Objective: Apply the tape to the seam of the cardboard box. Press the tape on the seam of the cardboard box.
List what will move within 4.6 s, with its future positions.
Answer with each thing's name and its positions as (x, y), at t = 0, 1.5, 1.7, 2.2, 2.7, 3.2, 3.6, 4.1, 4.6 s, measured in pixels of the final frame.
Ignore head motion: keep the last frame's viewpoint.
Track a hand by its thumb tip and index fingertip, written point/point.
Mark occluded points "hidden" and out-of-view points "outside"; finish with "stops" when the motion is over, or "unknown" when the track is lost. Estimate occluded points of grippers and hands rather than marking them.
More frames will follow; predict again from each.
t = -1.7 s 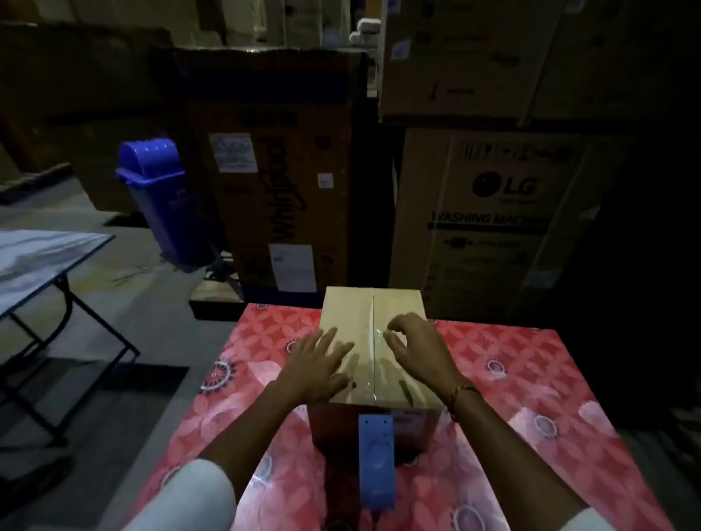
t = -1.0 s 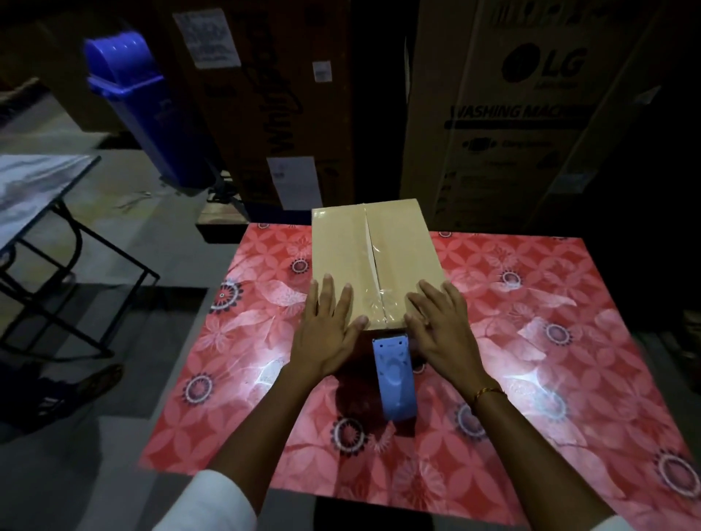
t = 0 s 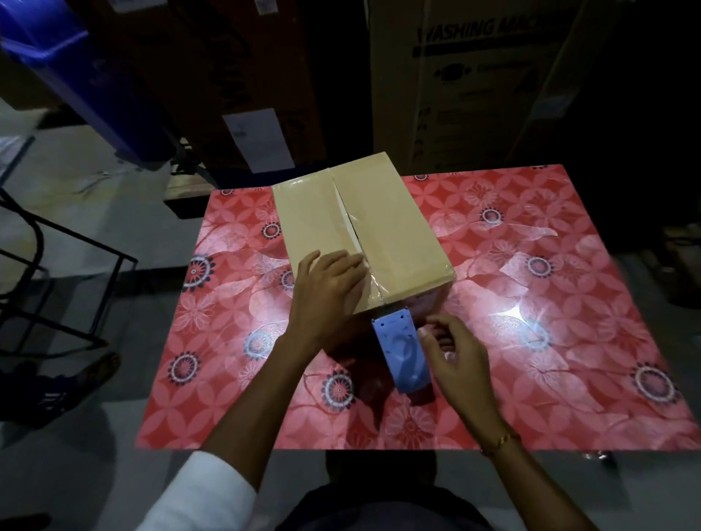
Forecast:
brown cardboard box: (361, 246) (361, 246) (361, 246) (361, 246) (361, 246) (361, 246) (356, 229) stops
blue tape dispenser with clear tape roll: (402, 351) (407, 369) (408, 366) (400, 357) (402, 391) (437, 367) (453, 347) (460, 349) (460, 349)
left hand: (359, 280)/(363, 271) (380, 260)/(375, 230) (381, 261)/(375, 230) (387, 269)/(378, 231) (389, 313)/(371, 254) (375, 323)/(363, 249) (359, 302)/(328, 235) (370, 285)/(326, 234) (362, 287)/(324, 241)
right hand: (421, 332)/(424, 322) (388, 391)/(413, 343) (388, 391)/(409, 344) (384, 374)/(406, 341) (373, 376)/(389, 365) (435, 347)/(445, 362) (463, 321)/(456, 337) (411, 290)/(437, 251) (384, 283)/(383, 250)

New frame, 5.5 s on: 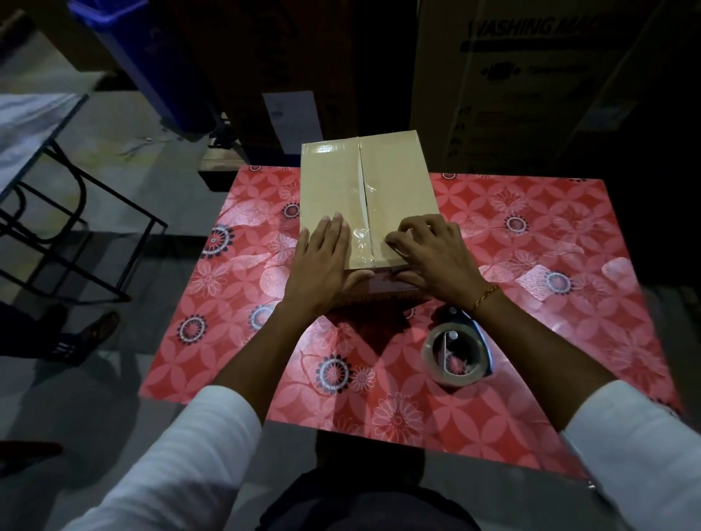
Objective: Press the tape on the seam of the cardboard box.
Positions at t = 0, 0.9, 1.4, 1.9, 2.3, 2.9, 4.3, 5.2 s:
left hand: (371, 269)/(341, 227) (359, 285)/(341, 226) (364, 265)/(342, 230) (343, 210)/(312, 190) (354, 180)/(310, 162) (344, 173)/(312, 161) (328, 256)/(312, 227) (419, 311)/(418, 308)
right hand: (400, 275)/(395, 238) (396, 282)/(396, 244) (395, 268)/(395, 240) (401, 213)/(405, 189) (370, 185)/(399, 159) (372, 172)/(398, 163) (380, 273)/(393, 241) (471, 345)/(477, 320)

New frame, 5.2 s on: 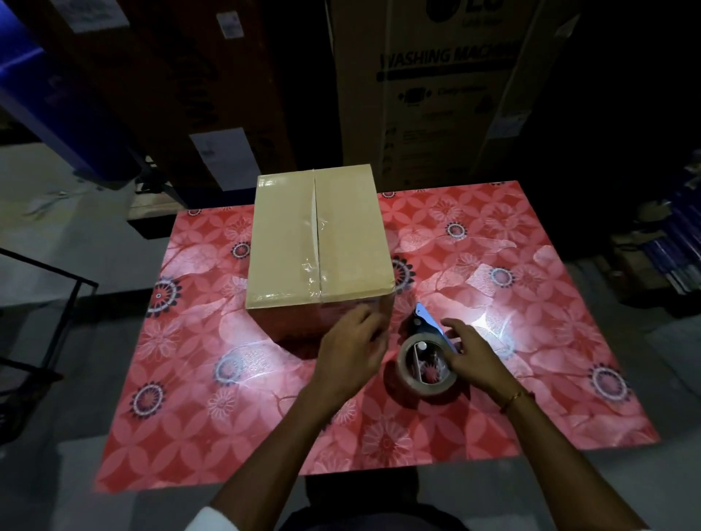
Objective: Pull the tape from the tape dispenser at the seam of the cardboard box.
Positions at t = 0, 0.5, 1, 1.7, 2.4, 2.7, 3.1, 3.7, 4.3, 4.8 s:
blue tape dispenser with clear tape roll: (428, 357) (443, 336) (409, 266) (286, 261) (309, 245) (320, 249) (329, 250) (319, 246) (322, 239) (324, 239)
left hand: (386, 331)/(384, 328) (414, 313)/(415, 312) (376, 217)/(389, 239) (289, 221)/(304, 237) (316, 206)/(330, 210) (335, 218)/(338, 211) (338, 220)/(341, 215) (312, 202)/(315, 206) (305, 200)/(311, 201) (307, 197)/(311, 201)
right hand: (438, 351)/(439, 326) (451, 339)/(441, 326) (415, 272)/(396, 256) (302, 212)/(309, 196) (327, 193)/(329, 198) (335, 184)/(340, 193) (330, 186)/(336, 197) (323, 182)/(331, 193) (333, 190)/(334, 194) (335, 192)/(332, 196)

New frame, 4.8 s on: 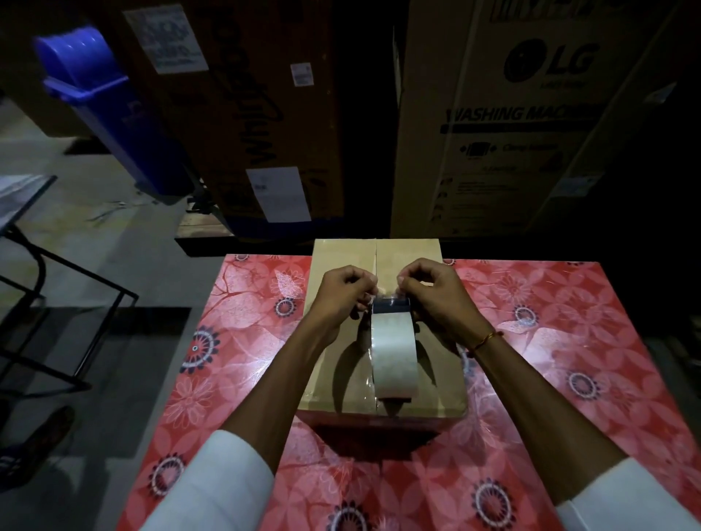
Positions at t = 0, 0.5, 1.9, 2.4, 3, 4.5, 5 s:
right hand: (404, 280)/(400, 282) (406, 283)/(402, 281) (408, 284)/(404, 283) (408, 286)/(403, 288) (408, 288)/(402, 277) (378, 296)/(394, 285) (368, 290)/(383, 283)

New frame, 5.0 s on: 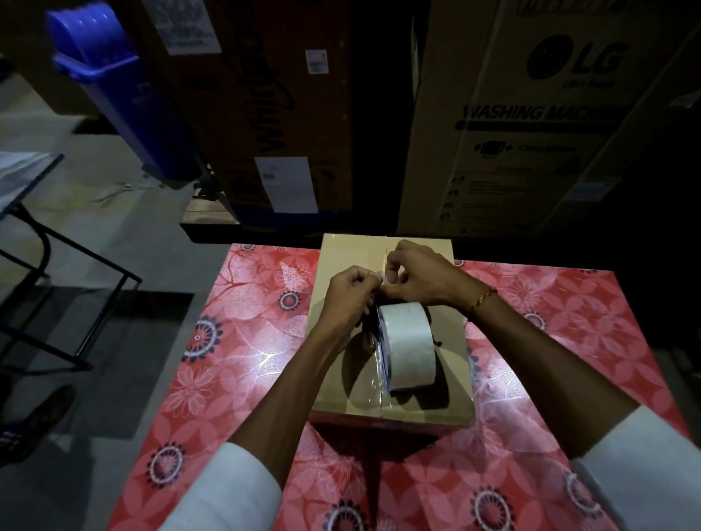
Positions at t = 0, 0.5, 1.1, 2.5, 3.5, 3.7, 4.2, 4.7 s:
left hand: (374, 277)/(378, 285) (373, 276)/(380, 283) (399, 274)/(397, 280) (394, 274)/(390, 284) (372, 271)/(376, 279) (372, 273)/(371, 278) (366, 273)/(366, 278) (389, 272)/(382, 281)
right hand: (376, 289)/(392, 283) (390, 277)/(393, 277) (387, 262)/(389, 253) (396, 261)/(393, 267) (399, 271)/(395, 266) (400, 270)/(396, 267) stops

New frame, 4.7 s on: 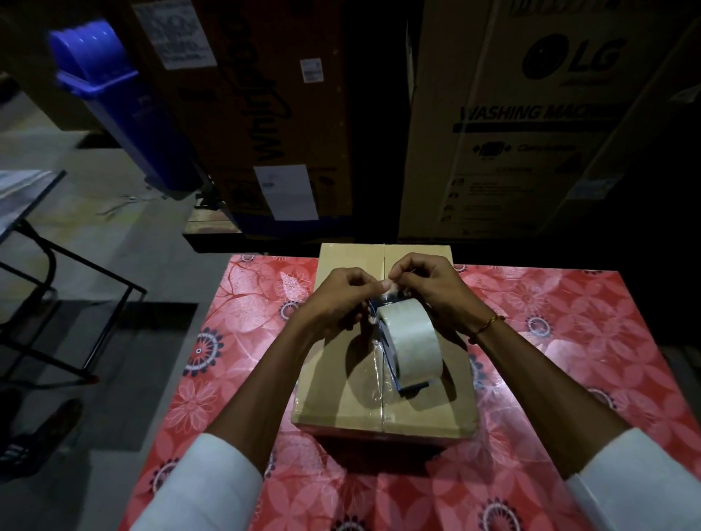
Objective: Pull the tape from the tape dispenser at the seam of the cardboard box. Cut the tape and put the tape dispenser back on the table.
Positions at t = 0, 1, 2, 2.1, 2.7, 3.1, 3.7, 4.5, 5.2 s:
blue tape dispenser with clear tape roll: (407, 342) (408, 341) (407, 347) (406, 347) (407, 349) (410, 355) (419, 357) (489, 410) (513, 418)
left hand: (387, 281)/(380, 290) (368, 282)/(375, 291) (377, 287)/(380, 296) (379, 286)/(379, 296) (385, 291)/(379, 294) (387, 300)/(382, 292) (382, 299)/(384, 298) (475, 311)/(466, 328) (473, 337)/(462, 342)
right hand: (398, 274)/(391, 279) (393, 282)/(390, 288) (389, 286)/(385, 290) (388, 285)/(385, 291) (393, 282)/(389, 291) (391, 286)/(388, 294) (425, 306)/(402, 311) (491, 359)/(459, 348) (517, 365)/(480, 359)

